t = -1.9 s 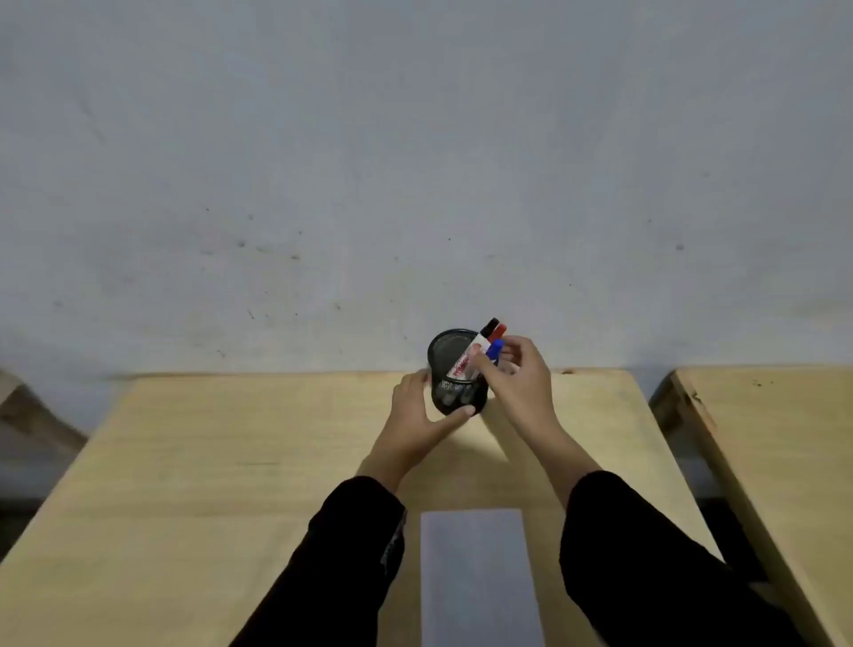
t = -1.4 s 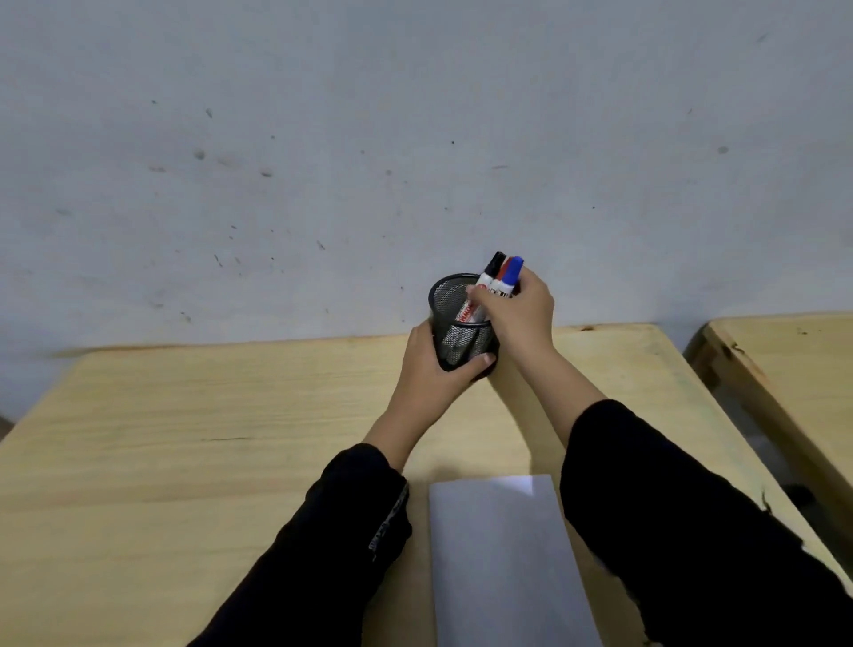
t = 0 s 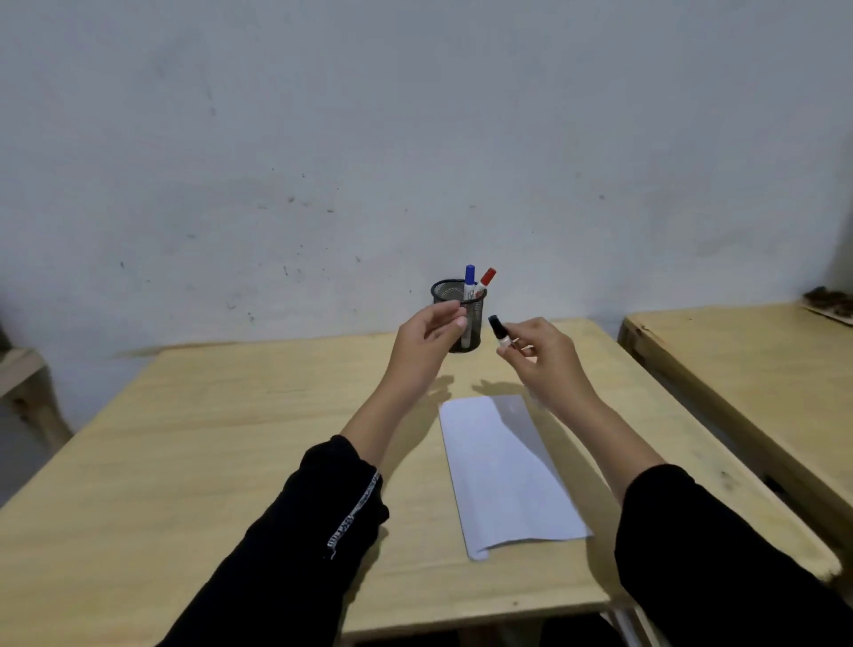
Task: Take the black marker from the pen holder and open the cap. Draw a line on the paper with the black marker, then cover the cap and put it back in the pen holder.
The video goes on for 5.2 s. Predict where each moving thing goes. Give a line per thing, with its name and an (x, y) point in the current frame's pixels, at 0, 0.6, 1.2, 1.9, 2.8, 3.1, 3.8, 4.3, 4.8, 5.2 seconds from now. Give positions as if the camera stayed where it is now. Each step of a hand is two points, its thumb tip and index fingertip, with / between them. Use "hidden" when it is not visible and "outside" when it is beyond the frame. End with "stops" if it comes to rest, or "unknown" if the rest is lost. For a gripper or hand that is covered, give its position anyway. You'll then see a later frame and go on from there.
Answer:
black marker: (510, 347) (480, 365) (527, 367) (552, 341) (513, 345) (491, 366) (479, 366) (493, 364) (529, 356) (535, 355)
black marker cap: (497, 327) (446, 353) (469, 364) (412, 382) (399, 397) (399, 397) (399, 397) (399, 397) (417, 382) (433, 369)
left hand: (459, 325)/(453, 310) (435, 346)/(444, 343) (460, 365)/(462, 355) (404, 380)/(409, 379) (457, 432)/(441, 439) (460, 435)/(444, 437) (460, 436)/(449, 431) (460, 436)/(453, 420) (425, 391)/(417, 368) (431, 372)/(432, 366)
right hand: (501, 344)/(493, 323) (481, 370)/(480, 366) (486, 360)/(485, 358) (507, 342)/(509, 334) (475, 355)/(473, 357) (458, 377)/(458, 376) (449, 386)/(450, 382) (457, 375)/(459, 375) (485, 361)/(486, 358) (489, 356)/(491, 354)

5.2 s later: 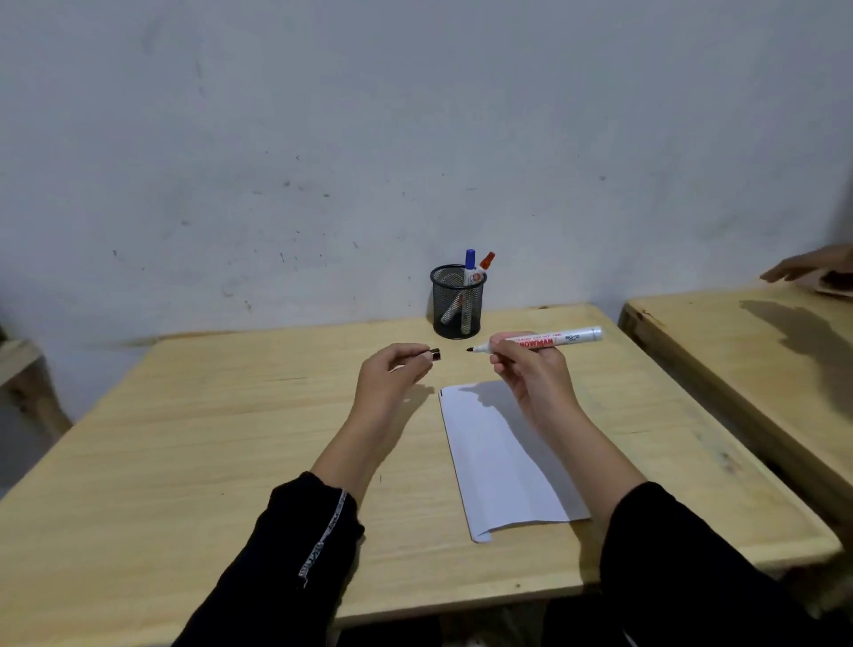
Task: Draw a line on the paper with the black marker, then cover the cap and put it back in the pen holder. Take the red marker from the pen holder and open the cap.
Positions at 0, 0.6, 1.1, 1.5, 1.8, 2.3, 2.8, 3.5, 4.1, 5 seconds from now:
black marker: (537, 340) (534, 337) (530, 339) (543, 293) (488, 304) (485, 286) (501, 245) (472, 272) (472, 281) (456, 294)
black marker cap: (433, 355) (472, 354) (470, 345) (476, 302) (441, 289) (484, 234) (534, 217) (489, 248) (488, 257) (443, 270)
red marker: (469, 287) (469, 287) (469, 287) (469, 287) (469, 287) (469, 287) (469, 287) (469, 287) (479, 275) (501, 247)
red marker cap: (488, 260) (488, 260) (488, 260) (488, 260) (488, 260) (488, 260) (488, 260) hidden hidden (503, 219)
left hand: (431, 358)/(432, 352) (467, 357)/(471, 347) (464, 351)/(467, 341) (468, 309)/(473, 297) (436, 289)/(441, 277) (481, 235)/(480, 221) (467, 318)/(450, 291) (472, 308)/(447, 280) (476, 313)/(450, 284) (458, 272)/(446, 273)
right hand: (490, 341)/(492, 339) (487, 342)/(489, 343) (482, 337)/(485, 336) (505, 293)/(509, 288) (524, 316)/(530, 309) (477, 320)/(481, 310) (489, 254)/(486, 252) (474, 269)/(478, 269) (468, 275)/(478, 273) (493, 244)/(494, 225)

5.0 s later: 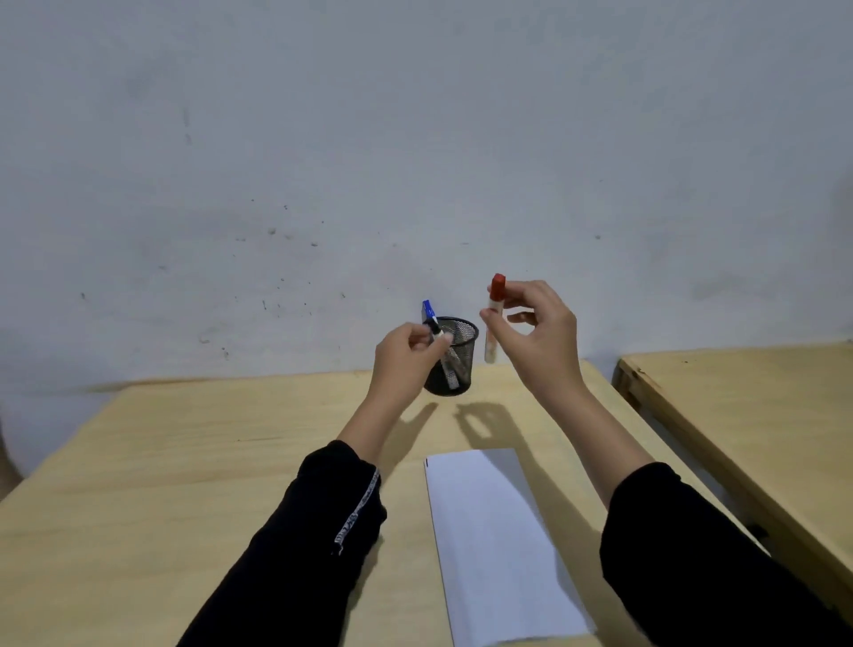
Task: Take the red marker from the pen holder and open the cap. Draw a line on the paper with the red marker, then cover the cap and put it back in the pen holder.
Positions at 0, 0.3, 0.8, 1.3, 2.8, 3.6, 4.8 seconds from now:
red marker: (494, 317) (492, 395) (473, 397) (507, 403) (514, 401) (481, 422) (501, 419)
red marker cap: (497, 287) (481, 358) (429, 374) (440, 396) hidden (388, 449) (388, 449)
left hand: (449, 333)/(436, 332) (480, 338)/(480, 344) (427, 369)/(434, 366) (432, 391)/(439, 391) (420, 448)/(413, 422) (455, 503)/(439, 505) (455, 500)/(448, 481)
right hand: (486, 311)/(488, 292) (478, 378)/(471, 356) (487, 414)/(487, 403) (470, 396)/(474, 392) (474, 400)/(476, 400) (445, 437)/(453, 438) (460, 419)/(462, 415)

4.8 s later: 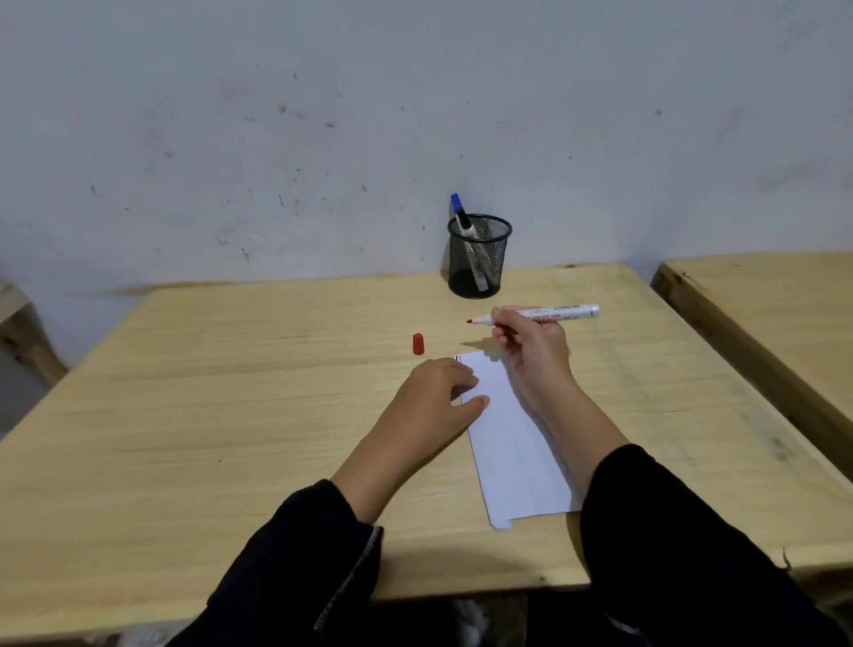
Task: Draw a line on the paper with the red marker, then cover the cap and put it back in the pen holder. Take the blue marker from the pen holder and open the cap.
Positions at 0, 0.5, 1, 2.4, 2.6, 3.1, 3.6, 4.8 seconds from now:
red marker: (536, 315) (575, 299) (573, 288) (520, 292) (523, 315) (515, 291) (539, 180) (489, 232)
red marker cap: (418, 344) (447, 322) (480, 295) (481, 250) (499, 254) (520, 232) (576, 151) hidden
left hand: (488, 390)/(479, 375) (423, 333)/(424, 339) (472, 290)/(474, 288) (481, 233)/(480, 226) (509, 235)/(507, 225) (530, 223)/(529, 218) (462, 265)/(449, 254) (496, 266)/(473, 244)
right hand: (493, 313)/(495, 310) (526, 296)/(530, 290) (521, 283)/(525, 281) (528, 316)/(526, 299) (517, 332)/(513, 307) (512, 291)/(521, 283) (538, 179)/(549, 170) (479, 202)/(486, 199)

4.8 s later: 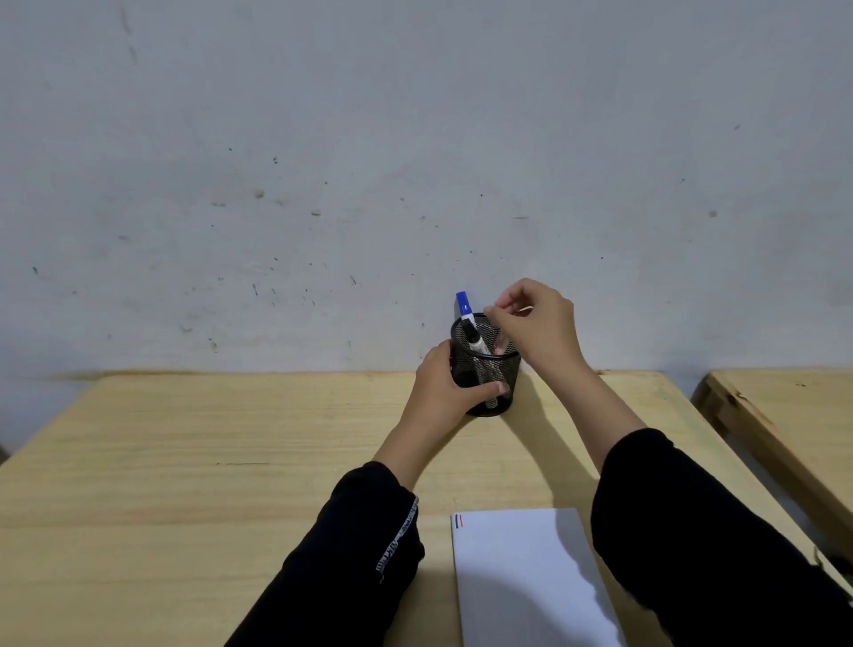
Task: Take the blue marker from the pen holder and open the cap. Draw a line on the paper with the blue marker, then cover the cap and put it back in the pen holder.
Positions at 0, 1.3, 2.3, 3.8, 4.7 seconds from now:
blue marker: (476, 347) (549, 323) (615, 495) (559, 466) (530, 477)
blue marker cap: (462, 303) (562, 272) (492, 477) (415, 516) (415, 516)
left hand: (508, 386)/(481, 350) (477, 385)/(461, 377) (475, 466)/(486, 461) (485, 577)/(472, 567) (483, 581)/(454, 605)
right hand: (491, 306)/(499, 304) (549, 297)/(555, 288) (625, 494)/(640, 481) (500, 472)/(507, 481) (481, 496)/(485, 488)

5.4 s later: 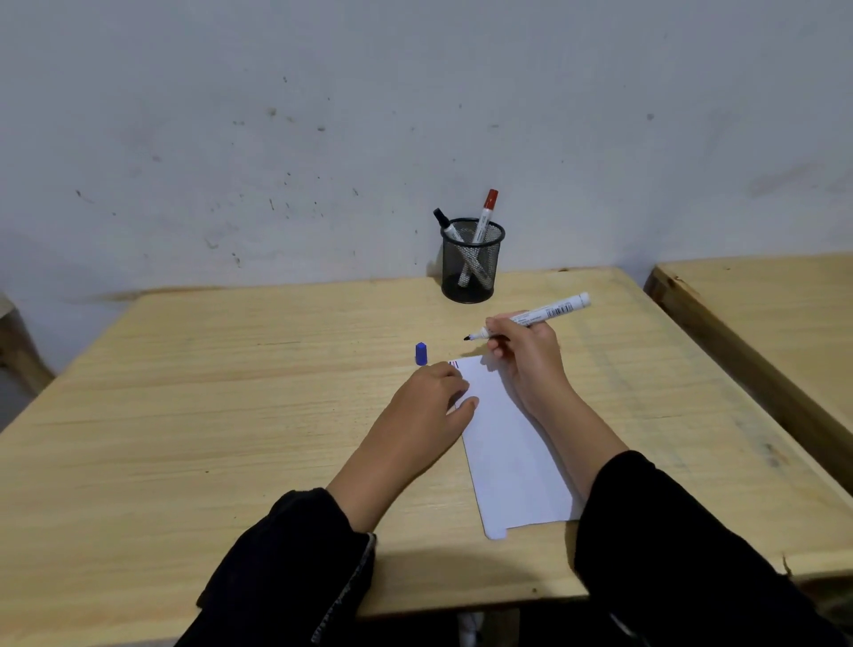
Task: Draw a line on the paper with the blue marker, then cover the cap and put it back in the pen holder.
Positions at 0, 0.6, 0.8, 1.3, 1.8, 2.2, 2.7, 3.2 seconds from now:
blue marker: (529, 317) (568, 303) (557, 308) (563, 313) (530, 244) (495, 236) (519, 195) (488, 223)
blue marker cap: (421, 354) (445, 342) (466, 330) (493, 318) (460, 234) (481, 177) (554, 159) (504, 193)
left hand: (472, 387)/(461, 389) (443, 340)/(447, 339) (461, 327)/(463, 321) (489, 320)/(491, 315) (453, 240)/(457, 226) (480, 174)/(478, 167) (492, 273)/(469, 235) (490, 270)/(462, 228)
right hand: (489, 322)/(491, 321) (519, 306)/(519, 304) (507, 310)/(510, 308) (505, 306)/(512, 311) (556, 248)/(550, 234) (494, 271)/(497, 258) (491, 206)/(502, 194) (482, 231)/(484, 219)

